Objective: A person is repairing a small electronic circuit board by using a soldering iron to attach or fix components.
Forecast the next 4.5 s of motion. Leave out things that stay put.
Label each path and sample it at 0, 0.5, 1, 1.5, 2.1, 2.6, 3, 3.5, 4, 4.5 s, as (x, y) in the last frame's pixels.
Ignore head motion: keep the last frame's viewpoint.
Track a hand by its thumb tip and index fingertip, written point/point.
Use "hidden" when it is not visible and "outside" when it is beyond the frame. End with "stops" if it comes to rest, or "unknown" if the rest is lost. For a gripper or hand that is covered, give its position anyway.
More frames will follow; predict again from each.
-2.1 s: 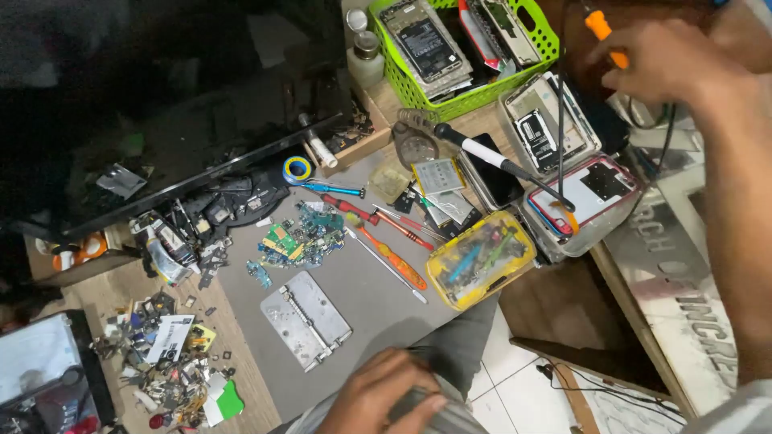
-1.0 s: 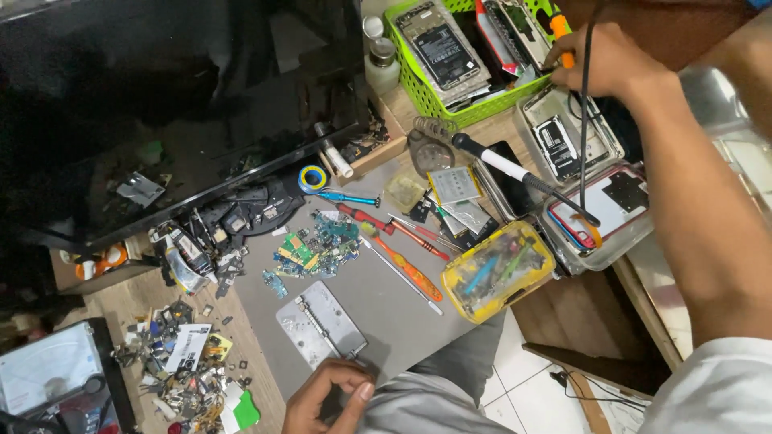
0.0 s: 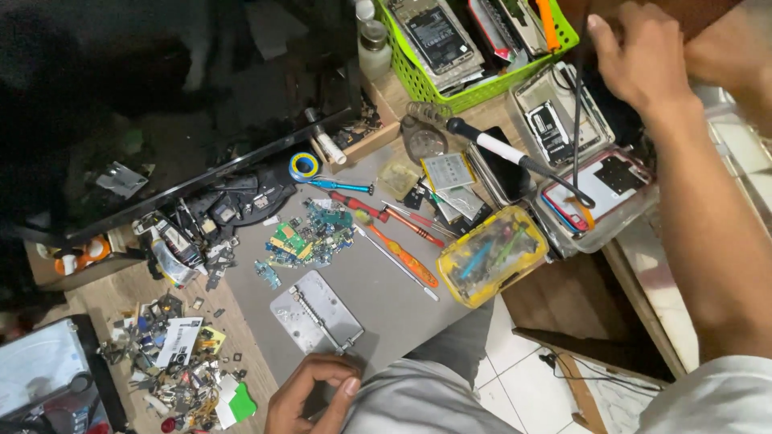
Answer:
small green circuit board with gold strip: (285, 245) (285, 245) (285, 245) (285, 245) (285, 245) (285, 245) (285, 245) (285, 245) (285, 245) (300, 244)
left hand: (353, 378)/(354, 379) (321, 409)/(331, 410) (286, 396)/(287, 396) (296, 370)/(300, 372) (315, 363)/(314, 361) (292, 316)/(286, 312) (293, 300)/(276, 287) (282, 297)/(272, 288) (268, 276)/(264, 264) (300, 253)/(293, 236)
right hand: (595, 20)/(615, 31) (723, 202)/(722, 189) (489, 305)/(489, 302) (541, 240)/(561, 242) (652, 243)/(619, 241) (570, 252)/(569, 263) (616, 261)/(616, 261) (339, 257)/(328, 239) (338, 237)/(317, 217) (337, 231)/(321, 217)

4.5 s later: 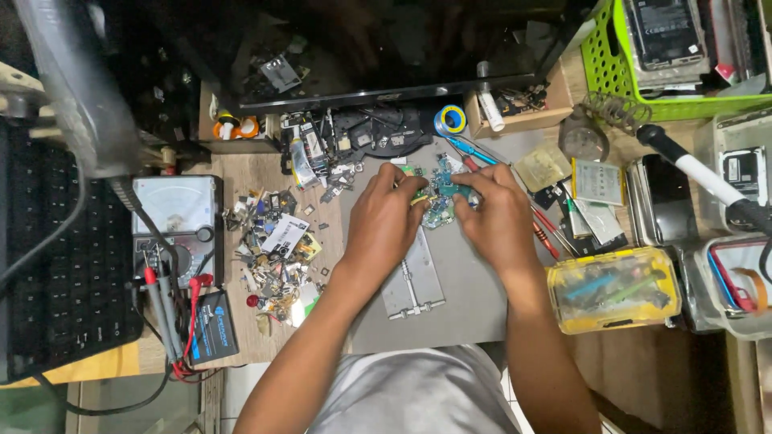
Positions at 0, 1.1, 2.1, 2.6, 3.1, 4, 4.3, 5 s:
small green circuit board with gold strip: (419, 197) (421, 192) (425, 193) (420, 194) (423, 191) (418, 210) (414, 287) (417, 292)
left hand: (422, 205)/(423, 186) (428, 197)/(428, 182) (420, 190)/(428, 170) (419, 201)/(420, 181) (415, 198)/(417, 188) (403, 219)/(405, 208) (394, 300)/(402, 294) (395, 312)/(404, 305)
right hand: (461, 198)/(453, 178) (470, 187)/(467, 162) (466, 185)/(454, 169) (446, 195)/(442, 178) (458, 199)/(454, 183) (433, 211)/(428, 201) (432, 293)/(424, 277) (433, 301)/(422, 275)

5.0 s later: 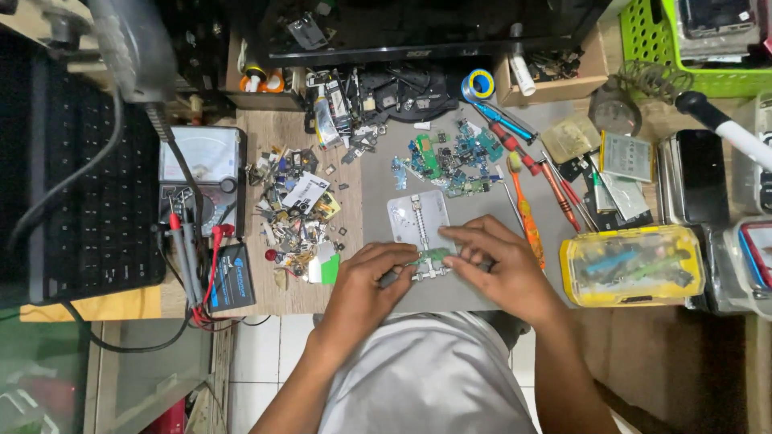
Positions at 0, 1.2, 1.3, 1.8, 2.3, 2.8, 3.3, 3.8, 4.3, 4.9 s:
small green circuit board with gold strip: (434, 254) (433, 259) (433, 259) (427, 258) (427, 261) (428, 267) stops
left hand: (412, 268)/(422, 260) (411, 270)/(419, 269) (411, 271)/(419, 269) (409, 263)/(415, 254) (413, 268)/(416, 254) (406, 275)/(415, 270) (408, 275)/(415, 263) (409, 275)/(416, 276) stops
right hand: (450, 262)/(441, 235) (453, 262)/(443, 248) (452, 261)/(443, 248) (449, 252)/(438, 252) (447, 254)/(437, 248) (449, 269)/(440, 256) (447, 262)/(439, 259) (449, 268)/(434, 266) (447, 268)/(440, 265) (447, 271)/(440, 266)

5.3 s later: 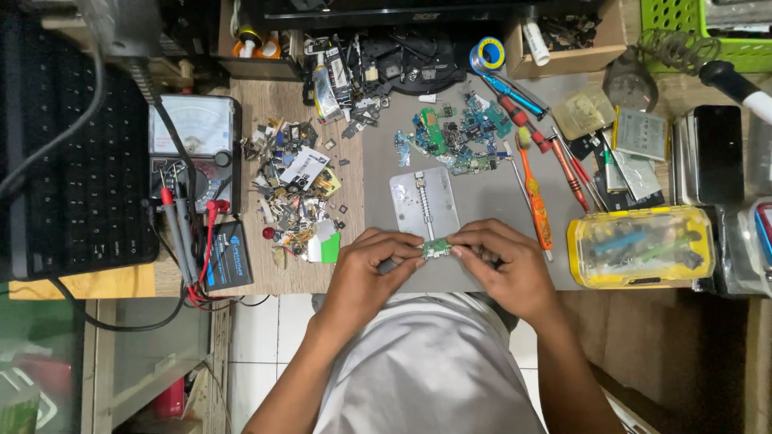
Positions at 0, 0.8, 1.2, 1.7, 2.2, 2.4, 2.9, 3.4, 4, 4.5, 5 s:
left hand: (418, 261)/(424, 257) (417, 260)/(427, 260) (417, 261)/(426, 260) (416, 258)/(427, 261) (415, 256)/(425, 263) (416, 258)/(424, 264) (416, 258)/(423, 260) (425, 268)/(426, 236) (420, 267)/(427, 239) (416, 255)/(424, 248) (420, 255)/(427, 257)
right hand: (457, 247)/(448, 241) (453, 259)/(446, 233) (452, 261)/(443, 237) (434, 219)/(423, 211) (436, 231)/(426, 235) (435, 233)/(426, 235) (447, 236)/(436, 239) (453, 233)/(440, 240) (455, 241)/(438, 242) (454, 251)/(440, 238) (452, 252)/(443, 248)

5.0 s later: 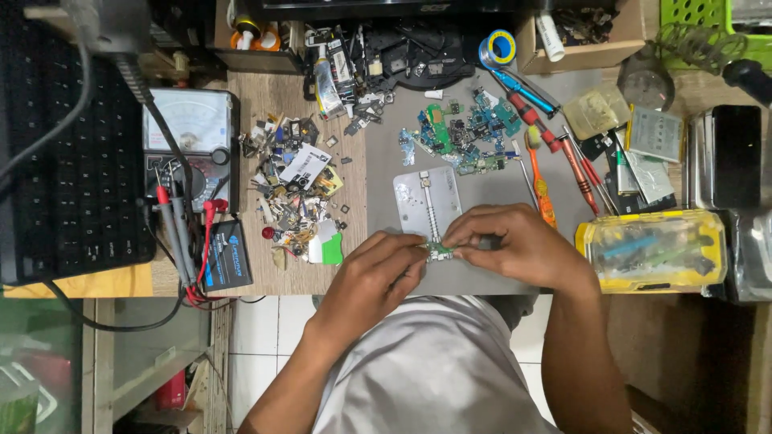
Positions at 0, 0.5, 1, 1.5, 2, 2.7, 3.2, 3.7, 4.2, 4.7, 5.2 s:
small green circuit board with gold strip: (438, 250) (433, 252) (436, 251) (433, 251) (433, 248) (422, 228) (430, 216) (434, 214) (431, 214) (424, 228) (412, 209)
left hand: (423, 260)/(431, 262) (422, 261)/(427, 255) (422, 264)/(424, 268) (426, 260)/(433, 251) (426, 257)/(434, 251) (423, 233)/(423, 223) (430, 226)/(434, 223) (432, 225)/(440, 226) (430, 227)/(435, 220) (430, 237)/(424, 229) (408, 224)/(413, 209)
right hand: (456, 256)/(447, 251) (457, 254)/(449, 251) (456, 255)/(452, 250) (458, 253)/(454, 248) (455, 249)/(447, 241) (450, 244)/(444, 228) (440, 232)/(448, 225) (438, 232)/(448, 227) (441, 231)/(450, 226) (451, 239)/(444, 226) (477, 226)/(473, 207)

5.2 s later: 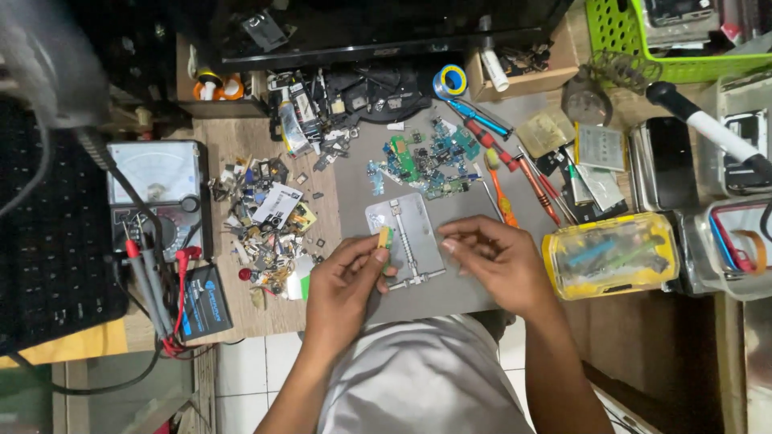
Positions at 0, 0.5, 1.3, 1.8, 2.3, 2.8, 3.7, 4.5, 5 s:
small green circuit board with gold strip: (385, 239) (416, 267) (418, 271) (417, 271) stops
left hand: (382, 253)/(386, 238) (401, 272)/(407, 268) (398, 277)/(406, 273) (395, 278)/(405, 273) (392, 274)/(405, 264) (402, 260)/(420, 253) (404, 294)/(409, 269) stops
right hand: (448, 248)/(443, 230) (429, 272)/(416, 252) (432, 275)/(420, 260) (431, 277)/(419, 263) (431, 277)/(420, 265) (432, 275)/(421, 264) (432, 271)/(423, 261) (423, 225)/(409, 201) (403, 208)/(390, 196)

